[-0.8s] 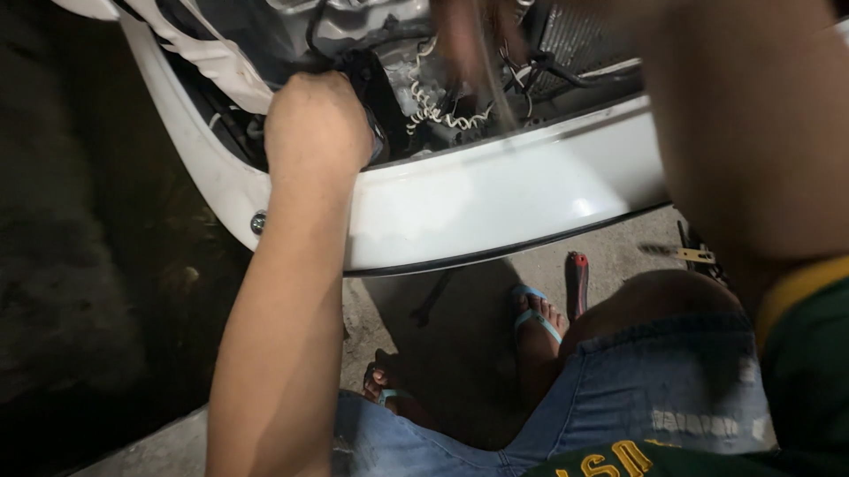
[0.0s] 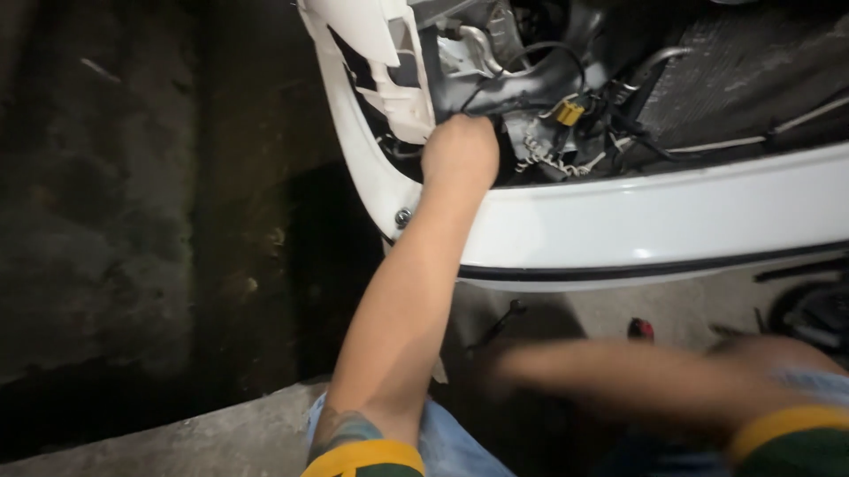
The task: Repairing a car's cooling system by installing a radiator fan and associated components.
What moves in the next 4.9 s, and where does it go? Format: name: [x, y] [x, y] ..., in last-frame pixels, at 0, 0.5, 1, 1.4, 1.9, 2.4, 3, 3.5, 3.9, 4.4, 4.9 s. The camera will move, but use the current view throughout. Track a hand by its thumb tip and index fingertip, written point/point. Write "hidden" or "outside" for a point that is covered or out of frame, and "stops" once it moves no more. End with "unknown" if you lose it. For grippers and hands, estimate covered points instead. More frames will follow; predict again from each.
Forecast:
thin metal wrench: [545, 304] [525, 357] stops
black component with cable: [501, 136] [486, 122] [457, 120] [460, 122] [460, 121] [464, 121] stops
right hand: [482, 387]/[487, 382] [506, 149]/[504, 134] [493, 139]/[478, 127] [492, 137]/[466, 128] [493, 138]/[467, 129] [495, 139]/[472, 132] [492, 141]/[468, 133] [495, 143]/[479, 136] [486, 141]/[465, 132] [504, 142]/[494, 138] [495, 142]/[476, 136]

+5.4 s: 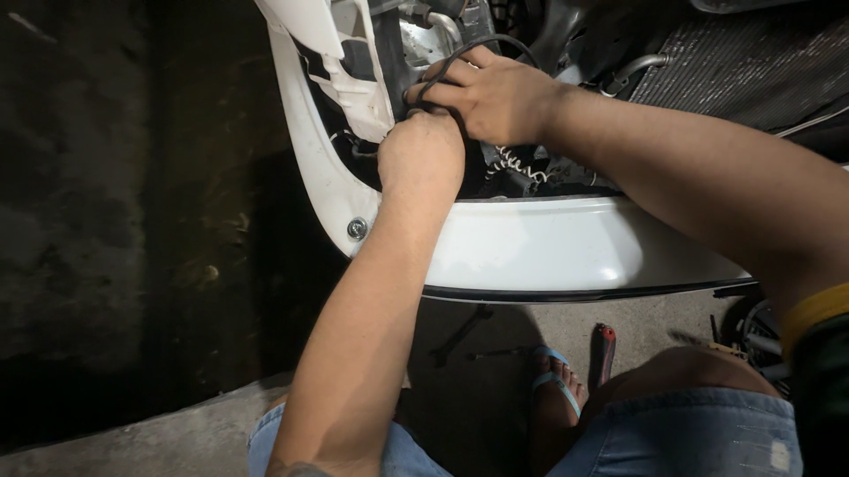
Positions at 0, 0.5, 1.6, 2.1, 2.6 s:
black component with cable: [439, 109] [439, 107] [439, 110] [442, 114] [473, 151]
left hand: [437, 131]/[433, 131] [437, 132]/[433, 133] [436, 133]/[432, 136] [434, 135]/[432, 139] [307, 188]/[310, 169]
right hand: [471, 131]/[462, 130] [472, 136]/[469, 134] [470, 134]/[461, 129] [475, 128]/[470, 126] [499, 141]/[488, 144]

